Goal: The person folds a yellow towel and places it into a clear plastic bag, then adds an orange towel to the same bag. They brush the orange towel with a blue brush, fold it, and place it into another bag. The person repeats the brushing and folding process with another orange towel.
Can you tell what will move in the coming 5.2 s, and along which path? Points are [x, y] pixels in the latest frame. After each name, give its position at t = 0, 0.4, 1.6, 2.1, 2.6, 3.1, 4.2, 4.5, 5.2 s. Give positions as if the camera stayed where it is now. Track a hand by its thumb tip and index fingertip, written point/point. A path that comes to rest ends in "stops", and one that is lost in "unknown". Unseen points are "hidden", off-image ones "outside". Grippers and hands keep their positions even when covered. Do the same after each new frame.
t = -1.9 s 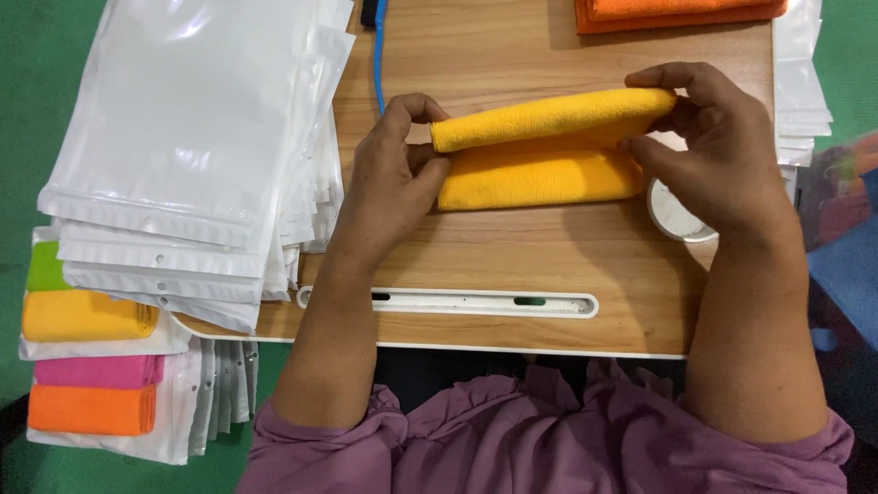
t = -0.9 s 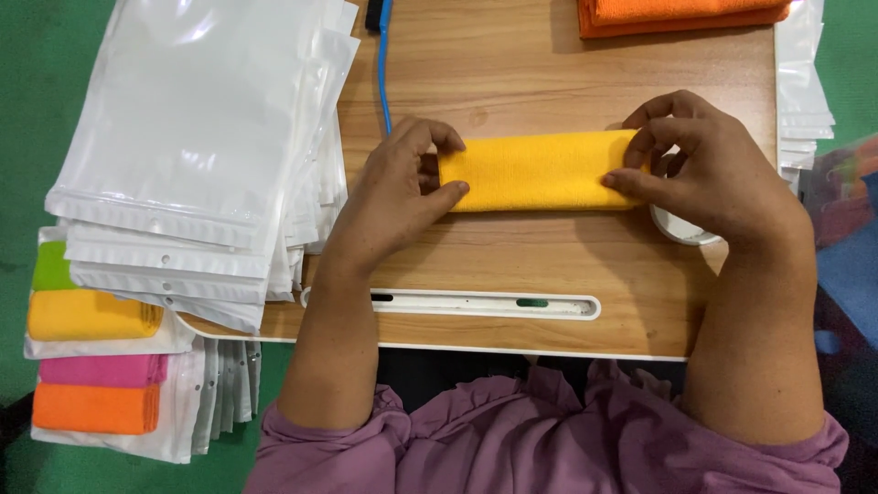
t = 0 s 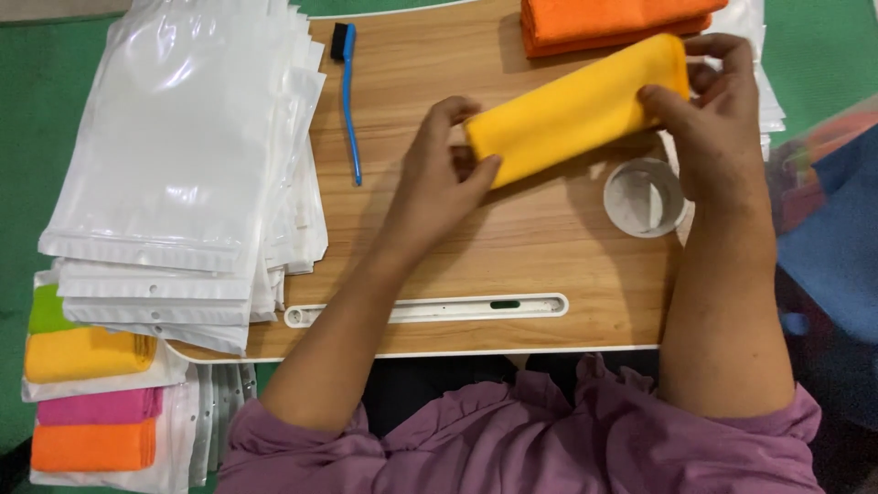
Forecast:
yellow towel: [576, 113] [645, 72] [631, 70] [627, 73] [634, 78] stops
clear plastic zip bag: [167, 137] [167, 137] [167, 137] [167, 137] [167, 137] [172, 152] [343, 159] stops
left hand: [496, 159]/[479, 109] [557, 89]/[547, 59] [577, 101]/[571, 39] [579, 101]/[565, 35] [443, 155]/[444, 99] [152, 282]/[164, 242] [451, 213]/[450, 187] [453, 213]/[441, 193] [456, 209]/[445, 195]
right hand: [650, 95]/[690, 47] [722, 64]/[737, 63] [622, 73]/[651, 24] [613, 76]/[637, 27] [610, 82]/[641, 18] [587, 101]/[609, 48] [547, 133]/[556, 113] [492, 190]/[494, 183] [478, 195]/[489, 196]

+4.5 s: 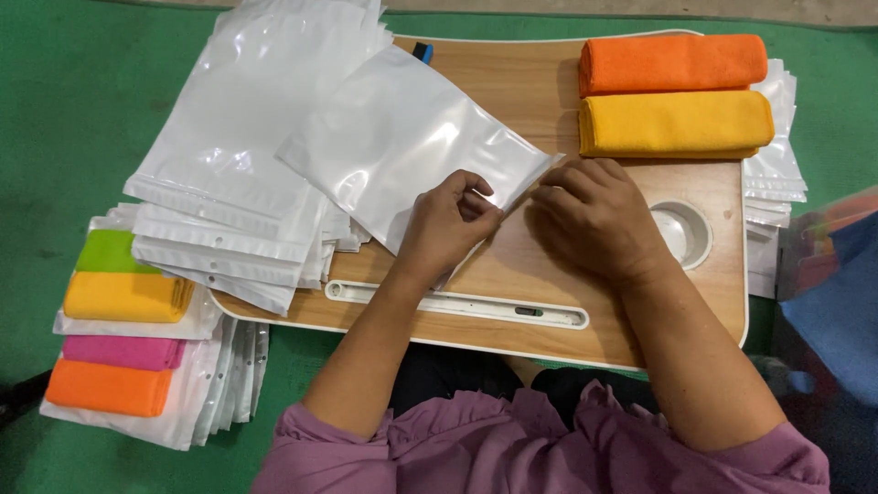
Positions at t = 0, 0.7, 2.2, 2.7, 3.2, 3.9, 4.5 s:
yellow towel: [675, 123] [675, 123] [676, 125] [695, 127] [533, 228] [524, 215] [603, 192]
clear plastic zip bag: [409, 154] [412, 157] [423, 146] [425, 148] [406, 139] [406, 139] [431, 146]
left hand: [496, 216]/[488, 199] [500, 213]/[491, 201] [519, 229]/[515, 216] [525, 227]/[519, 212] [481, 192]/[495, 162] [519, 235]/[492, 151] [472, 260]/[469, 236]
right hand: [534, 202]/[537, 196] [521, 205]/[529, 208] [578, 159]/[599, 133] [623, 157]/[631, 123] [503, 331]/[487, 313] [562, 168]/[545, 155] [652, 146]/[632, 132]

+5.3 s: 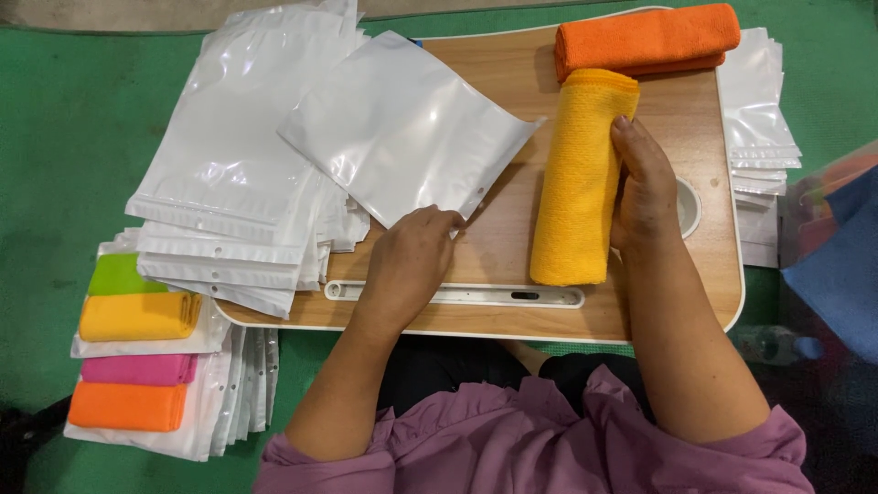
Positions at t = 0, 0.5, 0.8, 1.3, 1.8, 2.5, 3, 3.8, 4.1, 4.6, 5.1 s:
yellow towel: [583, 178] [563, 210] [564, 212] [564, 219] [551, 253] [555, 254] [550, 252] [519, 232] [523, 240] [525, 224] [522, 224]
clear plastic zip bag: [405, 134] [398, 135] [402, 135] [398, 139] [400, 138] [434, 116] [441, 125] [432, 131] [438, 131] [447, 136] [434, 138]
left hand: [447, 232]/[460, 225] [443, 229]/[460, 220] [455, 233]/[469, 224] [458, 225]/[470, 209] [457, 227]/[466, 208] [473, 219]/[487, 181] [484, 226]/[502, 186] [493, 227]/[496, 217] [493, 226]/[498, 219] [502, 229]/[515, 215] [505, 226]/[519, 187]
right hand: [618, 120]/[596, 111] [576, 142]/[559, 144] [576, 144]/[560, 150] [569, 150]/[556, 156] [523, 189]/[521, 199] [526, 199]/[534, 185] [536, 213]/[532, 189] [529, 220]/[518, 188] [563, 283]/[556, 227] [563, 264]/[557, 216] [570, 268]/[569, 226]

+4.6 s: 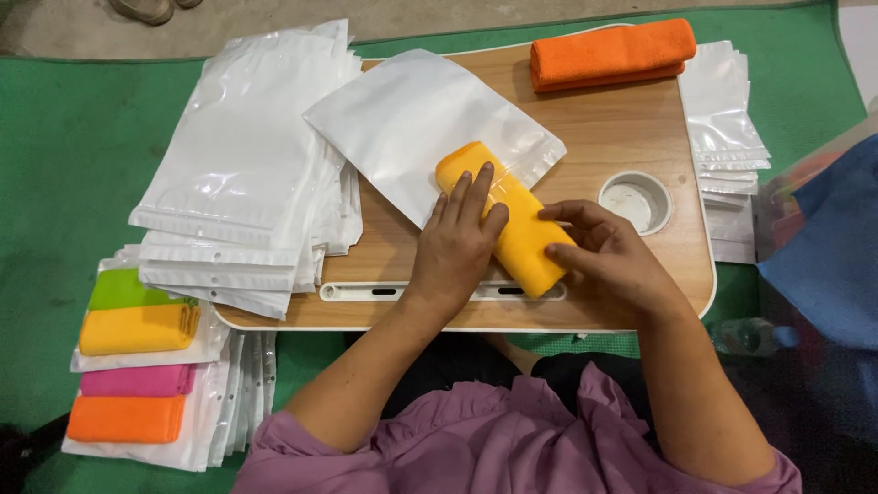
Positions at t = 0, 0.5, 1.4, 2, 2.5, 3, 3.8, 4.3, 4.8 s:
yellow towel: [505, 220] [503, 221] [433, 180] [411, 167] stops
orange towel: [612, 55] [612, 55] [612, 55] [612, 55] [612, 55] [612, 54] [639, 111] [564, 216] [581, 253]
clear plastic zip bag: [432, 144] [421, 146] [455, 163] [453, 158] [450, 152] [453, 153] [449, 163] stops
left hand: [487, 228]/[497, 214] [489, 226]/[500, 188] [501, 242]/[523, 206] [498, 255]/[520, 223] [476, 259]/[511, 229] [498, 263]/[507, 248] [538, 235]/[538, 196] [569, 242]/[561, 200] [586, 291]/[572, 229]
right hand: [542, 257]/[535, 213] [551, 262]/[548, 223] [490, 227]/[478, 188] [462, 217]/[441, 195] [590, 175]/[582, 173] [543, 94]/[558, 66] [664, 148]/[654, 113] [612, 317]/[607, 274] [629, 213]/[618, 181]

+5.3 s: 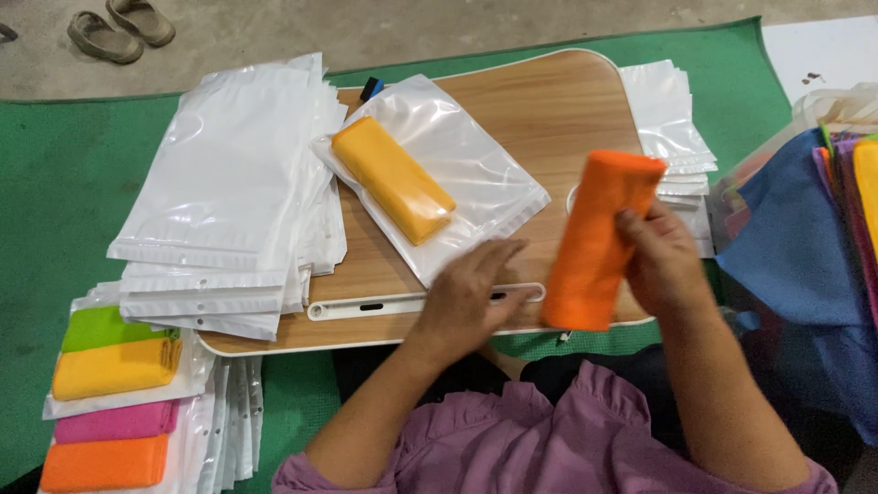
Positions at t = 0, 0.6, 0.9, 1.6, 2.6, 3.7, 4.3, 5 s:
yellow towel: [392, 180] [392, 180] [392, 180] [392, 180] [392, 180] [401, 179] [420, 189] [484, 176]
orange towel: [604, 240] [588, 286] [549, 308] [526, 263] [483, 209] [447, 163] [466, 167] [528, 161]
clear plastic zip bag: [428, 178] [430, 179] [433, 177] [440, 185] [436, 189] [437, 193] [457, 201] [507, 188]
left hand: [533, 292]/[528, 240] [475, 254]/[483, 242] [475, 249]/[486, 227] [487, 264]/[502, 246] [496, 259]/[513, 231] [470, 304]/[456, 283] [417, 234]/[403, 202] [492, 136]/[476, 108]
right hand: [621, 214]/[611, 196] [586, 249]/[596, 229] [545, 285]/[530, 263] [539, 245]/[546, 231] [518, 284]/[509, 257] [501, 303]/[480, 265] [511, 182]/[518, 151] [500, 119]/[499, 94]

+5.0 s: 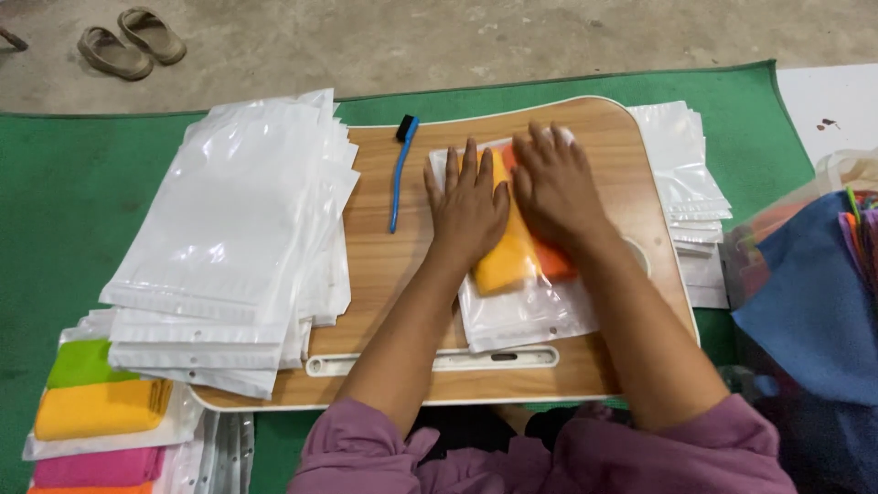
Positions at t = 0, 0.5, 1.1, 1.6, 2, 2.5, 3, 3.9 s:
yellow towel: [494, 226] [496, 231] [493, 226] [485, 232] [480, 243] [486, 242] [482, 192] [495, 193]
orange towel: [540, 213] [539, 219] [544, 221] [546, 237] [542, 247] [547, 245] [536, 192] [551, 191]
clear plastic zip bag: [519, 240] [518, 244] [528, 246] [520, 255] [514, 263] [521, 261] [516, 208] [530, 206]
left hand: [504, 187]/[488, 155] [500, 194]/[487, 159] [505, 195]/[502, 155] [450, 146]/[432, 134] [445, 150]/[445, 147] [452, 152]/[452, 142] [445, 157]/[436, 137] [450, 153]/[442, 138]
right hand: [514, 169]/[514, 142] [511, 187]/[513, 152] [597, 141]/[616, 119] [585, 150]/[597, 119] [583, 142]/[590, 124] [589, 144]/[601, 127] [581, 156]/[583, 153] [596, 142]/[602, 163]

